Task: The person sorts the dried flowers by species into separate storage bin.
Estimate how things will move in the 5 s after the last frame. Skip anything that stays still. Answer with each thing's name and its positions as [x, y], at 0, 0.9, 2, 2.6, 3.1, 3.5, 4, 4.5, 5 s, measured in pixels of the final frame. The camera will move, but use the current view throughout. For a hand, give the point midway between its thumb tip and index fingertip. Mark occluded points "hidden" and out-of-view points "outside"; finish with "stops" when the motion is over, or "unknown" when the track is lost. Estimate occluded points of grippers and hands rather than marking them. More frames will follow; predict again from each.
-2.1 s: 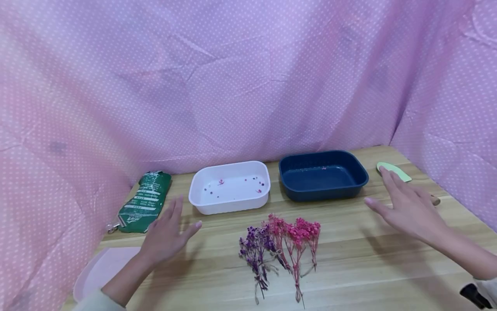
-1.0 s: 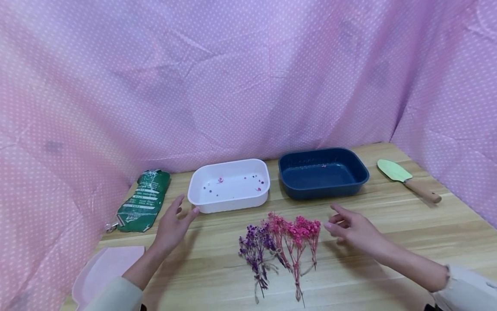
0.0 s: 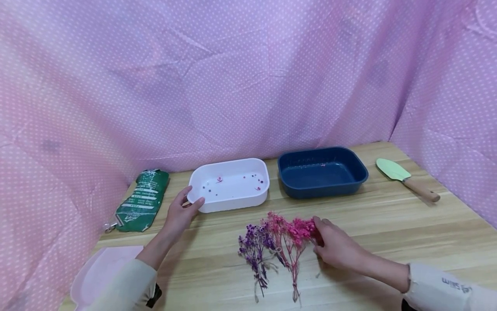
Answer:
bright pink dried flower bunch: [314, 235] [309, 210] [268, 168] [251, 162] [245, 170] [231, 190] stops
right hand: [314, 236] [310, 210] [268, 167] [252, 162] [244, 172] [245, 168] [271, 168] [299, 188] [308, 206]

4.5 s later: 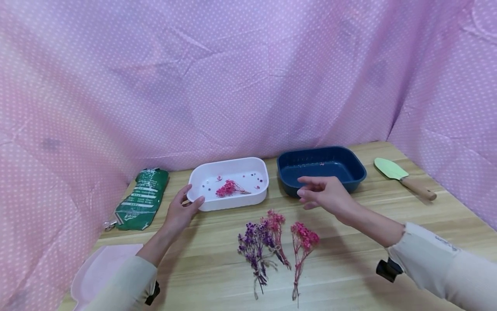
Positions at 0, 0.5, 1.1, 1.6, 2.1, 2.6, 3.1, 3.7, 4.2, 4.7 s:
bright pink dried flower bunch: [301, 249] [301, 249] [300, 245] [303, 232] [303, 223] [306, 209] [299, 196] [276, 172] [255, 158] [245, 161]
right hand: [298, 187] [307, 204] [299, 237] [298, 241] [312, 238] [309, 217] [301, 204] [276, 180] [254, 164] [244, 165]

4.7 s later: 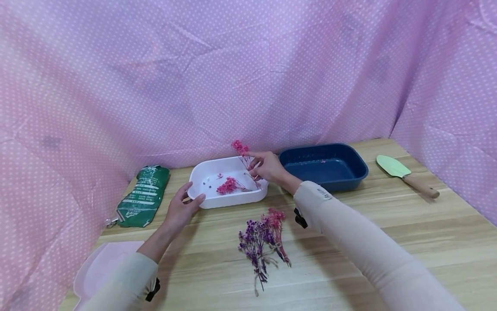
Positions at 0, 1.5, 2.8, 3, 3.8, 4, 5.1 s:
bright pink dried flower bunch: [245, 159] [236, 176] stops
light pink dried flower bunch: [277, 229] [277, 229] [277, 229] [277, 228] [277, 224] [276, 220] [272, 188]
right hand: [245, 163] [265, 177] [281, 231] [277, 234] [283, 231] [284, 233] [278, 199]

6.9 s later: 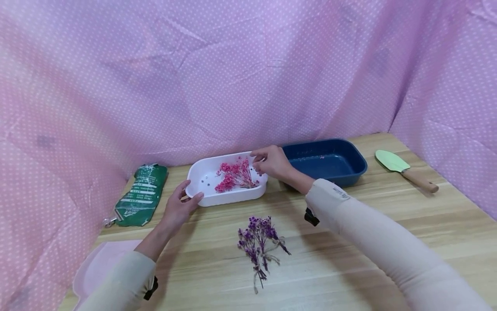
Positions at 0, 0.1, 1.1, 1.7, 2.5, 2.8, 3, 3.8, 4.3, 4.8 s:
left hand: [191, 186] [190, 186] [191, 186] [182, 198] [210, 223] [213, 225] [215, 228] [241, 248] [245, 258] [236, 260]
right hand: [250, 161] [255, 163] [331, 199] [353, 197] [370, 161] [362, 159] [358, 160] stops

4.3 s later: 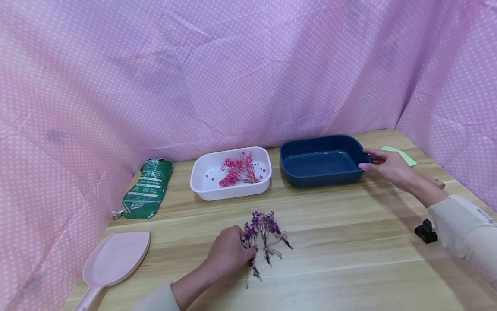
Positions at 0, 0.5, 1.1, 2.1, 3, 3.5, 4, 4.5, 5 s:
purple dried flower bunch: [249, 244] [244, 247] [239, 235] [259, 187] [289, 162] [291, 153] [301, 162] stops
left hand: [248, 252] [239, 254] [240, 239] [258, 189] [290, 164] [293, 155] [289, 152] [265, 170] [242, 202]

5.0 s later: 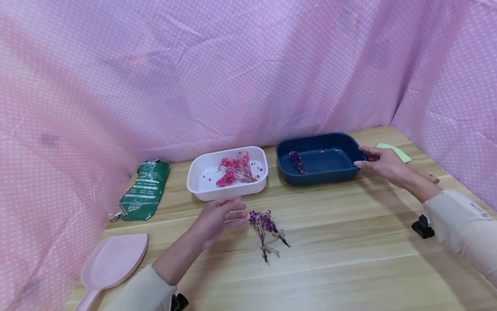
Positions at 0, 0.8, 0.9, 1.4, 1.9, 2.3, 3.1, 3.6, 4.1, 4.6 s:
purple dried flower bunch: [261, 230] [261, 230] [261, 230] [262, 229] [257, 227] [262, 220] [268, 206] [268, 197] [275, 186] [278, 166]
small purple dried flower bunch: [275, 229] [275, 229] [275, 229] [275, 229] [271, 225] [274, 221] [284, 235] stops
left hand: [238, 201] [243, 223] [247, 227] [261, 234] [257, 237] [260, 231] [269, 218] [274, 208] [280, 197] [286, 176]

